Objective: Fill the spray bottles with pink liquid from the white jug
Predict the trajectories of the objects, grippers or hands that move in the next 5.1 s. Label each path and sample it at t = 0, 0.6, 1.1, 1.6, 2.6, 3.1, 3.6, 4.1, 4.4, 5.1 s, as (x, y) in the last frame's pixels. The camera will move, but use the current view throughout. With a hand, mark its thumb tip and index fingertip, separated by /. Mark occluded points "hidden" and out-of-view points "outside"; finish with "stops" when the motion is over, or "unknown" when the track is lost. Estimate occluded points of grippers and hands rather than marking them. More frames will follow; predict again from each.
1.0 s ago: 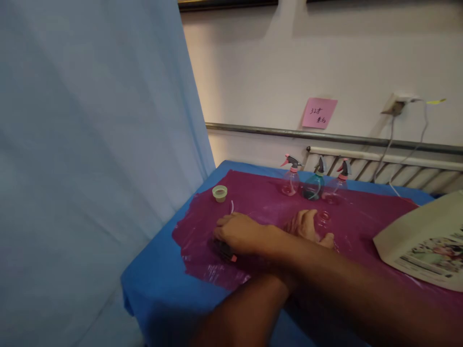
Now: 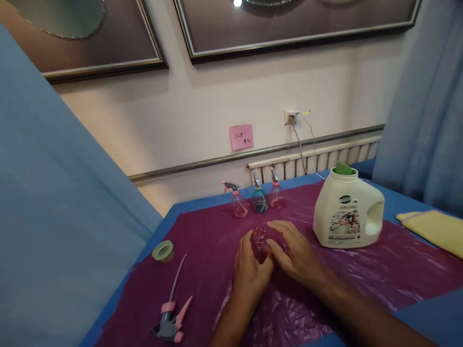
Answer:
right hand: (272, 241)/(265, 227) (269, 246)/(265, 228) (269, 251)/(264, 228) (269, 250)/(264, 227) (302, 229)/(297, 209) unknown

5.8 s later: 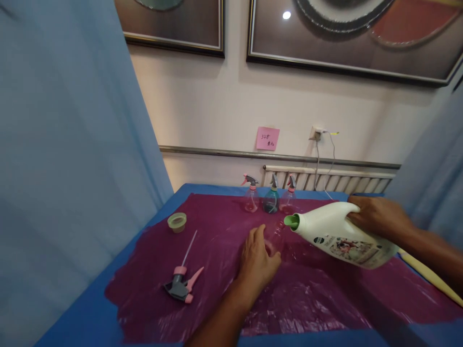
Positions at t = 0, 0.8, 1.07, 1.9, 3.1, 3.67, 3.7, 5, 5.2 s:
white jug with green spout: (345, 235) (349, 230) (350, 229) (353, 227) (354, 225) stops
right hand: (349, 211)/(350, 212) (354, 206)/(358, 207) (354, 205)/(358, 206) (355, 203)/(358, 203) (353, 200)/(357, 201) stops

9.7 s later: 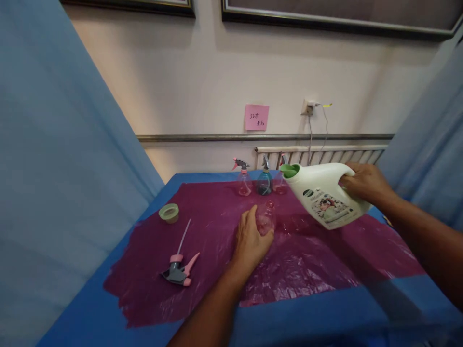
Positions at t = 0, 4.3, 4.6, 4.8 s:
grey and pink spray head: (176, 273) (267, 199) (264, 200) (263, 201)

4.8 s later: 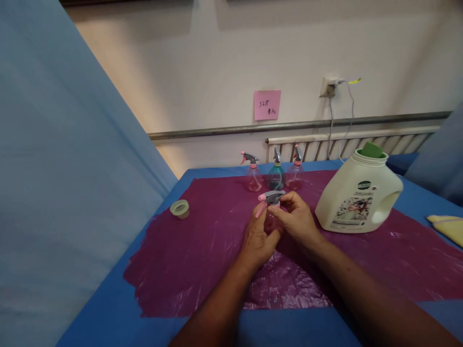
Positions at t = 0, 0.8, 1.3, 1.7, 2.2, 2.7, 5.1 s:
left hand: (282, 229)/(275, 203) (281, 228)/(272, 202) (278, 228)/(267, 201) stops
right hand: (268, 208)/(279, 203) (275, 203)/(273, 187) (267, 206)/(272, 194) (274, 205)/(274, 186) (270, 206)/(273, 188) (270, 206)/(272, 190) (272, 216)/(272, 196)

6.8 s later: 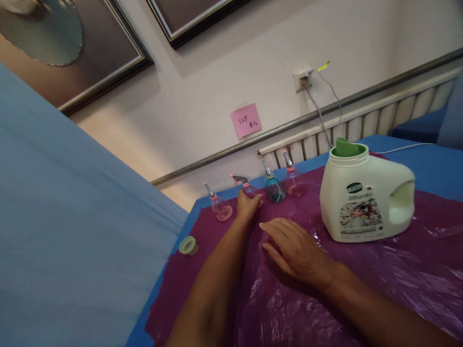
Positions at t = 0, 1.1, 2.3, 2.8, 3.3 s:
clear pink bottle: (252, 196) (262, 272) hidden (265, 271) (270, 265)
grey and pink spray head: (241, 180) (251, 245) (249, 245) (188, 319) outside
left hand: (261, 195)/(248, 188) (292, 271)/(282, 243) unknown
right hand: (267, 244)/(258, 229) (268, 246)/(268, 215) (266, 245)/(269, 222) unknown

